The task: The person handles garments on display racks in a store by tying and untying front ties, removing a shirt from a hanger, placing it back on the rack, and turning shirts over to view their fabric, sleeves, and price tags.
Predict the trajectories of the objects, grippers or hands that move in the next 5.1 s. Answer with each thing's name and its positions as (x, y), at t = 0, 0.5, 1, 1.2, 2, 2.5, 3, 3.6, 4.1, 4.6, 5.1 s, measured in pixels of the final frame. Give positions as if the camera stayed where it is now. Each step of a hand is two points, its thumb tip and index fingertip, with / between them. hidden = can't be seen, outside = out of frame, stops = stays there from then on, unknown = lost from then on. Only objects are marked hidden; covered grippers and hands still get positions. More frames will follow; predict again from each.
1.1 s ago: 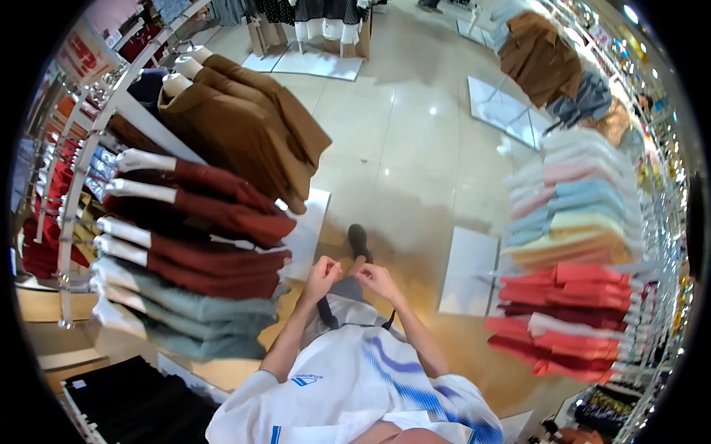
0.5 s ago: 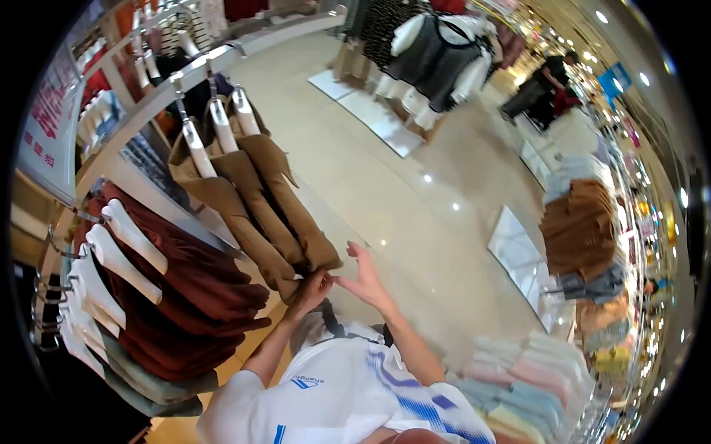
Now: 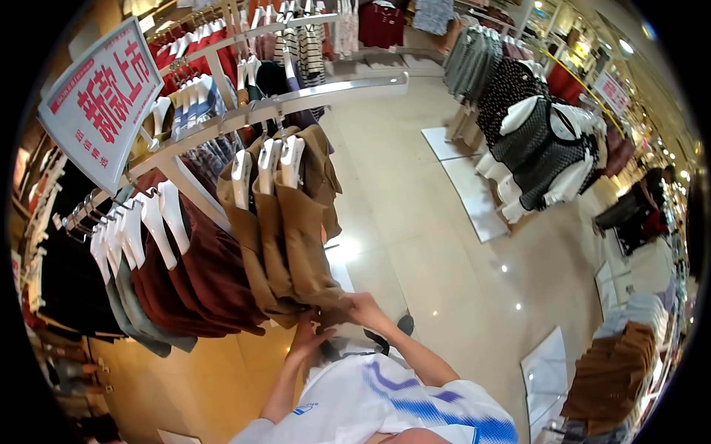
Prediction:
brown collared shirt: (306, 239) (334, 243) (313, 243) (306, 243) (345, 238) (365, 231) (341, 236) (325, 240) (332, 218) stops
left hand: (333, 331)/(320, 316) (386, 322)/(371, 311) (349, 308)/(346, 300) (363, 289)/(363, 283) (401, 292)/(389, 290) (418, 311)/(405, 304) (391, 329)/(381, 325) (375, 344)/(374, 354) (357, 221)/(356, 235) (360, 229)/(356, 233) (356, 230)/(356, 233)
right hand: (348, 306)/(341, 299) (376, 314)/(368, 307) (383, 273)/(370, 266) (374, 280)/(364, 285) (396, 233)/(405, 226) (416, 241)/(417, 240) (338, 220)/(325, 212) (341, 240)/(338, 238) (367, 232)/(361, 229) (378, 227)/(371, 229) (385, 224)/(380, 226)

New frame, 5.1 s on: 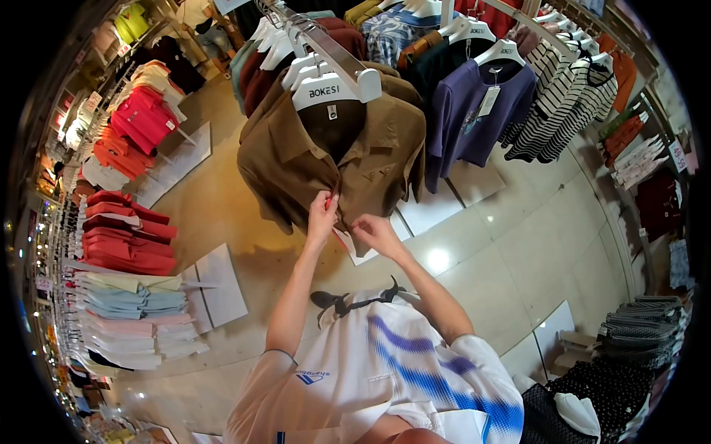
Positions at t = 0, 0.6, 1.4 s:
left hand: (338, 197)/(338, 198) (319, 193)/(322, 197) (301, 188)/(306, 194)
right hand: (357, 229)/(358, 225) (386, 227)/(394, 211) (368, 247)/(361, 253)

